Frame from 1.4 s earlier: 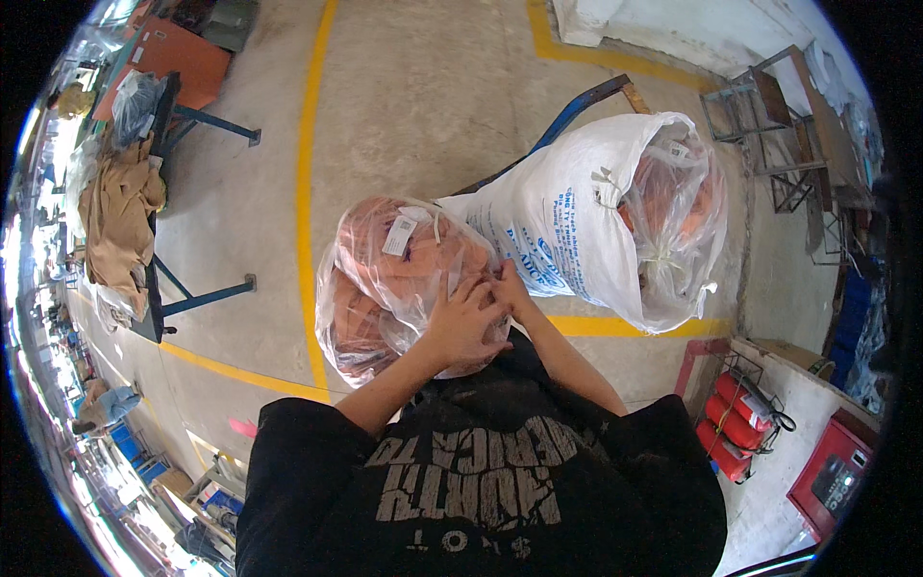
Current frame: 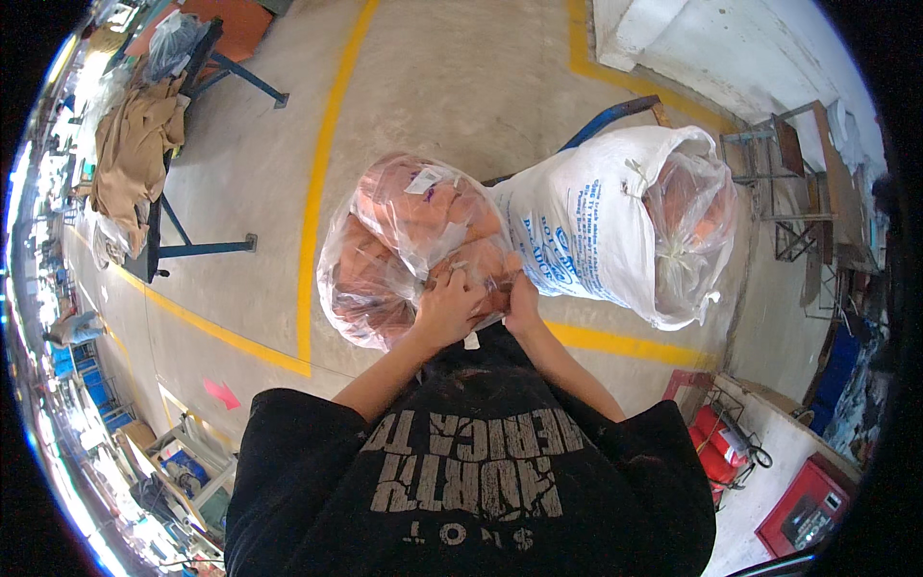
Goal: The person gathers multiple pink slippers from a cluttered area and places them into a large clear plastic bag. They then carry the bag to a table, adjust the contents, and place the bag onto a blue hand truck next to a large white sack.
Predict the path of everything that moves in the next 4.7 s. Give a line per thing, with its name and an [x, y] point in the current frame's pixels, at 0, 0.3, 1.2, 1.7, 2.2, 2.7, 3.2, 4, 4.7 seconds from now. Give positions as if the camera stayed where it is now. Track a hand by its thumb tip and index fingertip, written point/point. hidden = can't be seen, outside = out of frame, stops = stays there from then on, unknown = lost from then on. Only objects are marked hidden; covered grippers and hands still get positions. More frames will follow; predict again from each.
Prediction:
left hand: [479, 315]/[479, 297] [483, 304]/[487, 291] [414, 371]/[418, 370] [574, 356]/[577, 349] [522, 306]/[497, 286] [516, 312]/[486, 299] [626, 324]/[617, 331] [659, 300]/[653, 300] [743, 177]/[739, 175]
right hand: [518, 269]/[506, 264] [510, 276]/[504, 279] [523, 393]/[517, 380] outside [779, 344]/[777, 341] [753, 238]/[747, 239] [701, 142]/[696, 141] [674, 156]/[650, 149] [685, 234]/[679, 231]

